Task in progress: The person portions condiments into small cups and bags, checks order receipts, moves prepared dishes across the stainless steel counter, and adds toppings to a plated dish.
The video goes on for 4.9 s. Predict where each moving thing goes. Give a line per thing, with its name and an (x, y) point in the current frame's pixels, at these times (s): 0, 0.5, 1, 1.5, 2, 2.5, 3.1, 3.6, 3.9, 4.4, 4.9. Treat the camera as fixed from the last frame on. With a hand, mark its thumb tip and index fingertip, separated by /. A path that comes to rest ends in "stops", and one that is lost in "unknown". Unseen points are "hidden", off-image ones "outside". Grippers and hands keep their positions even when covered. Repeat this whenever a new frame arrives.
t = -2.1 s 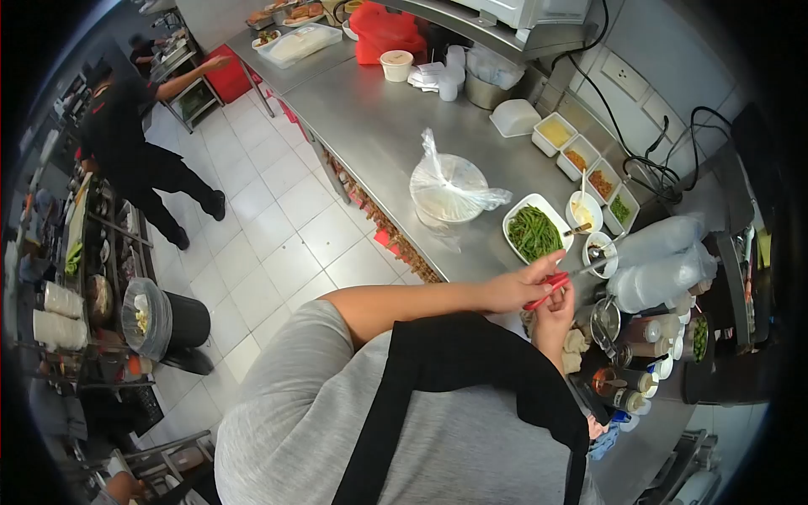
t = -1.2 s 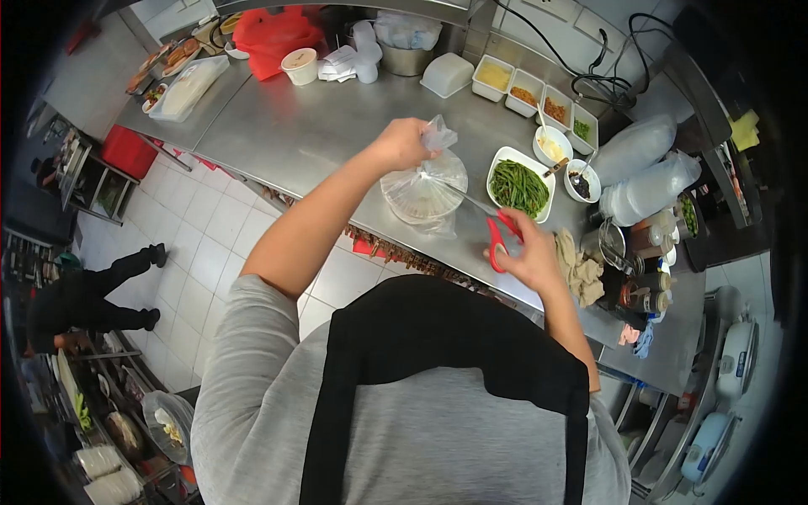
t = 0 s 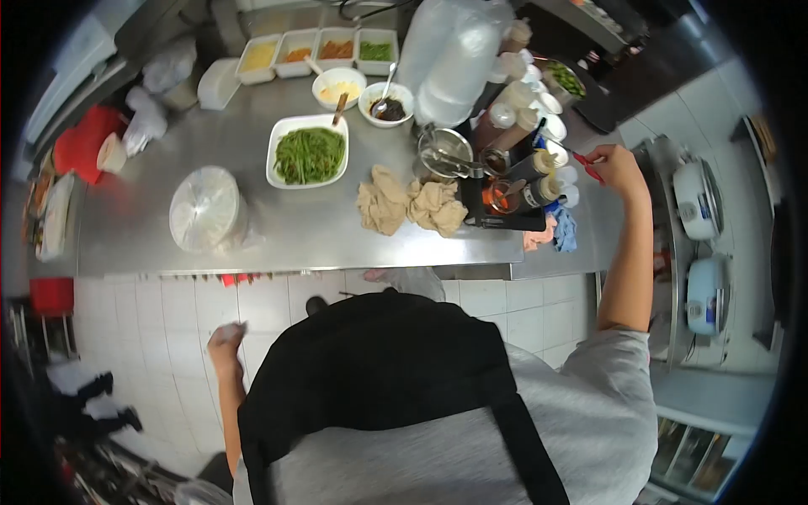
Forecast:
red-handled scissors: (583, 162) (558, 156) (538, 151) hidden hidden hidden hidden hidden hidden hidden hidden
round tub wrapped in clear plastic: (208, 210) (208, 210) (208, 210) (208, 210) (214, 224) (215, 218) (164, 209) (89, 213) (81, 200) stops
knotted top of clear plastic bag: (232, 332) (372, 313) hidden hidden hidden hidden hidden hidden hidden hidden hidden
left hand: (239, 332)/(237, 325) (382, 326)/(381, 313) (407, 267)/(400, 255) (391, 297)/(394, 290) (246, 410)/(235, 396) (251, 457)/(241, 448) (145, 409)/(137, 399) (128, 399)/(127, 394) (57, 343)/(55, 342) (28, 256)/(30, 256) (28, 261)/(30, 257)
right hand: (594, 168)/(591, 162) (542, 95)/(542, 88) (601, 151)/(604, 143) (603, 231)/(602, 199) (169, 260)/(147, 285) (164, 271)/(150, 279) (100, 242)/(93, 239) (48, 233)/(46, 229) (42, 220)/(40, 214) (45, 180)/(47, 172) (83, 154)/(87, 155)

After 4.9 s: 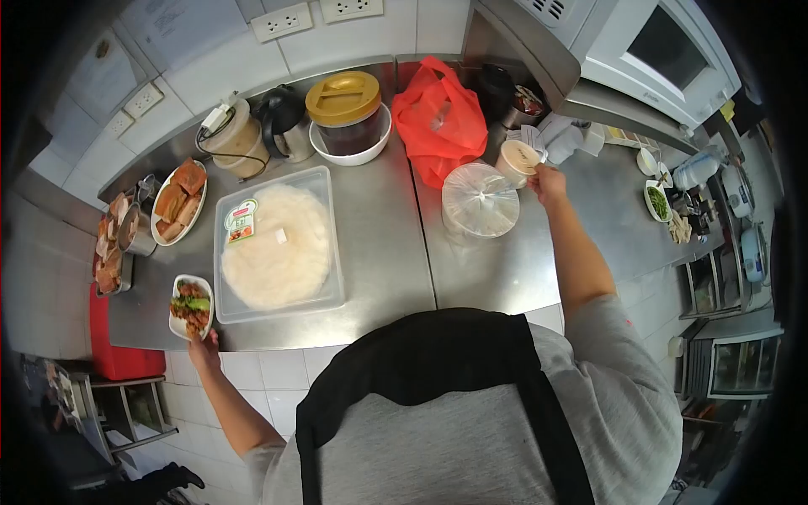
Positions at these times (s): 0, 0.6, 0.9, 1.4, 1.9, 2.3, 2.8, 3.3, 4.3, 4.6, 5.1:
small lidded paper tub: (516, 162) (496, 191) (482, 192) stops
white dish of fried meat and greens: (191, 307) (275, 341) (462, 316) (588, 242) (622, 206) stops
small clear sauce cup with hinged lid: hidden hidden hidden hidden hidden hidden hidden hidden (708, 208) (703, 204) (735, 206)
left hand: (194, 328)/(195, 321) (267, 387)/(259, 366) (461, 369)/(444, 338) (608, 269)/(589, 248) (638, 217)/(626, 194) (634, 185)/(631, 181) (636, 194)/(636, 187) (686, 199)/(684, 198) (704, 234)/(704, 219) (701, 242)/(700, 230) (717, 237)/(715, 227)
right hand: (535, 163)/(533, 166) (532, 195)/(525, 191) (618, 255)/(612, 242) (671, 355)/(669, 350) (678, 343)/(677, 340) (687, 308)/(686, 306) (690, 290)/(689, 287) (690, 239)/(690, 229) (708, 210)/(709, 202) (703, 209)/(703, 200) (732, 209)/(736, 203)

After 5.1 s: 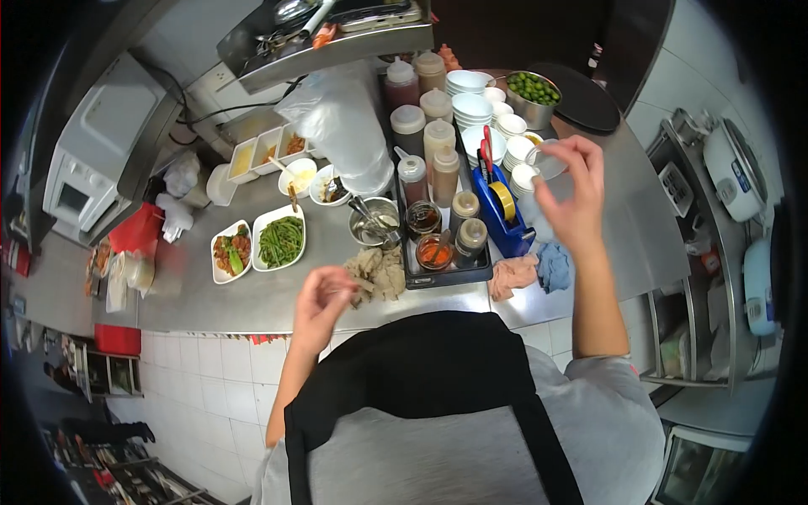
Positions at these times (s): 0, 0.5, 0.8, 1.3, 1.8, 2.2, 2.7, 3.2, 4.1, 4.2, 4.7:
small clear sauce cup with hinged lid: (548, 164) (309, 302) (277, 331) (245, 330) (225, 312) (199, 305) (231, 324) (238, 328) (241, 326) (241, 325) (246, 319)
squeeze bottle of orange sauce: (438, 141) (438, 141) (438, 144) (500, 165) (462, 188) (253, 272) (234, 296) (238, 297) (240, 301) (242, 299) (256, 294)
left hand: (350, 300)/(345, 271) (324, 309)/(319, 308) (296, 338)/(284, 342) (264, 338)/(250, 343) (241, 327)/(220, 302) (214, 318)/(181, 284) (242, 332)/(214, 302) (249, 333)/(222, 306) (253, 334)/(225, 305) (253, 333)/(226, 304) (258, 328)/(232, 299)
right hand: (542, 181)/(544, 148) (454, 131)/(458, 102) (427, 155)/(441, 120) (489, 175)/(486, 129) (425, 211)/(460, 140) (266, 294)/(229, 259) (236, 294)/(212, 291) (237, 295)/(220, 291) (242, 298)/(224, 294) (244, 297)/(226, 293) (269, 294)/(235, 287)

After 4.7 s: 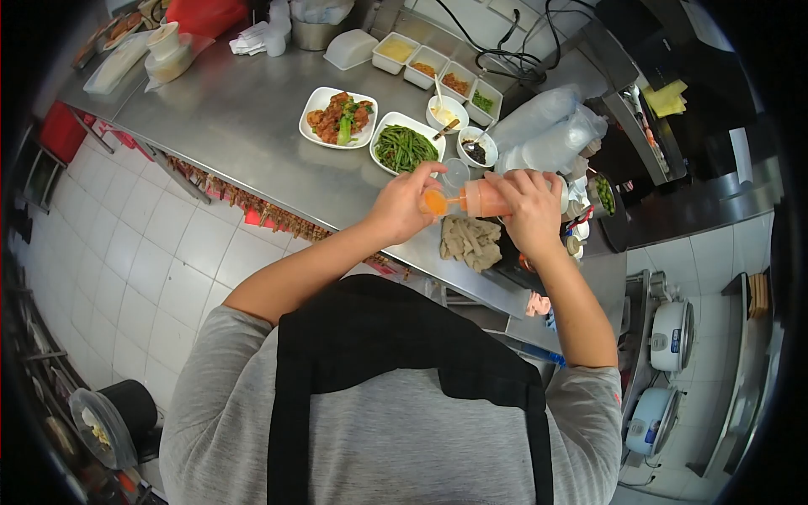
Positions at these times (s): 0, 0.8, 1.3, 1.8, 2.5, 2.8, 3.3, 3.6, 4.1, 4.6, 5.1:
small clear sauce cup with hinged lid: (433, 202) (560, 212) (505, 201) (452, 214) (412, 226) (409, 221) (410, 222) (405, 227) (407, 226) hidden hidden
squeeze bottle of orange sauce: (499, 197) (590, 256) (620, 192) (574, 193) stops
left hand: (434, 219)/(441, 172) (568, 233)/(580, 182) (522, 223)/(524, 173) (474, 239)/(467, 183) (420, 244)/(421, 198) (419, 239)/(418, 212) (411, 220)/(407, 208) (400, 223)/(399, 215) (411, 218)/(403, 208) (538, 179)/(531, 134) (540, 175)/(535, 140)
right hand: (511, 207)/(493, 175) (590, 264)/(595, 229) (623, 195)/(635, 184) (577, 201)/(587, 182) (442, 219)/(431, 217) (424, 225)/(425, 219) (417, 226)/(422, 217) (417, 226)/(417, 221) (423, 216)/(426, 212) (611, 129)/(612, 127) (621, 132)/(624, 131)

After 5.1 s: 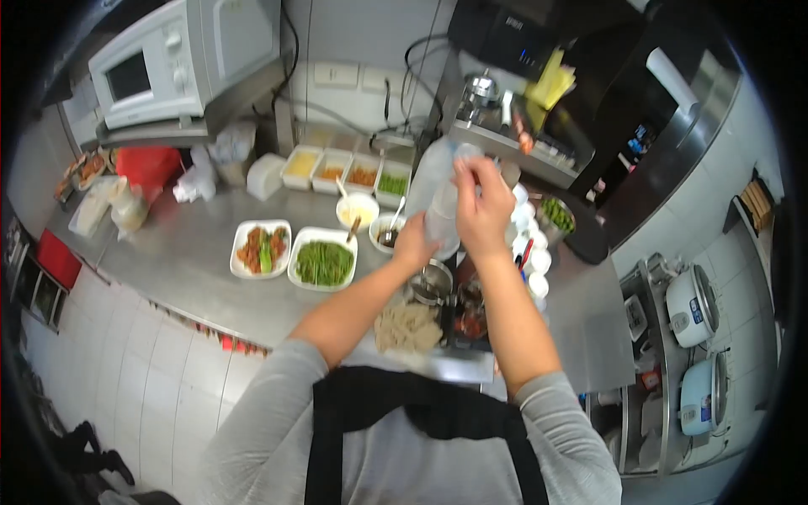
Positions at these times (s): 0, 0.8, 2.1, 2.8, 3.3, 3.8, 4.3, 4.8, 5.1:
small clear sauce cup with hinged lid: hidden (335, 331) (335, 331) (329, 332) (311, 323) (295, 315) stops
small clear plastic bag with blue print: (449, 202) (352, 188) (321, 309) (303, 320) (300, 328) (295, 312) (290, 319) stops
left hand: (441, 244)/(423, 210) (300, 208)/(290, 201) (272, 321)/(276, 306) (271, 349)/(275, 331) (279, 357)/(285, 332) (296, 326)/(296, 309) (396, 343)/(388, 323) (423, 369)/(414, 348) (432, 378)/(424, 357)
right hand: (459, 169)/(463, 166) (452, 259)/(522, 210) (341, 320)/(317, 318) (325, 355)/(322, 350) (288, 352)/(283, 349) (438, 282)/(431, 271) (606, 201)/(606, 194) (570, 206)/(567, 201) (545, 197)/(545, 193)

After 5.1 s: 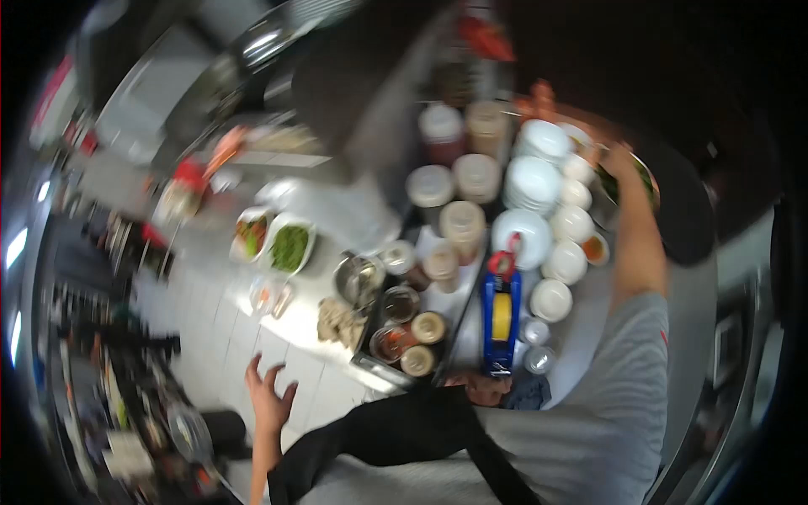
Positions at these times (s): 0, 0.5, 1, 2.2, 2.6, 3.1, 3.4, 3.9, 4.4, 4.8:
small clear sauce cup with hinged lid: (264, 297) (264, 297) (264, 297) (264, 297) (264, 297) (264, 297) (264, 297) (263, 295) (249, 303) (238, 310)
small clear plastic bag with blue print: (269, 297) (269, 297) (271, 294) (271, 292) (271, 292) (271, 292) (271, 292) (269, 291) (253, 299) (244, 300)
small green citrus fruit: hidden (662, 160) (249, 375) hidden hidden (630, 149) (752, 273) (213, 317) (227, 314) (214, 319)
small green citrus fruit: hidden hidden (268, 422) hidden hidden hidden (737, 322) (219, 318) (231, 314) (222, 300)
left hand: (293, 388)/(282, 369) (265, 393)/(255, 381) (250, 323)/(244, 315) (247, 340)/(242, 330) (247, 350)/(241, 337) (232, 366)/(223, 355) (248, 325)/(242, 312) (243, 313)/(237, 301) (227, 325)/(219, 308) (215, 325)/(209, 310)
right hand: (598, 154)/(603, 148) (659, 159)/(661, 149) (254, 381)/(244, 368) (627, 174)/(637, 170) (613, 156)/(612, 150) (621, 152)/(626, 145) (737, 283)/(773, 253) (218, 327)/(212, 312) (231, 321)/(226, 311) (224, 310)/(220, 298)

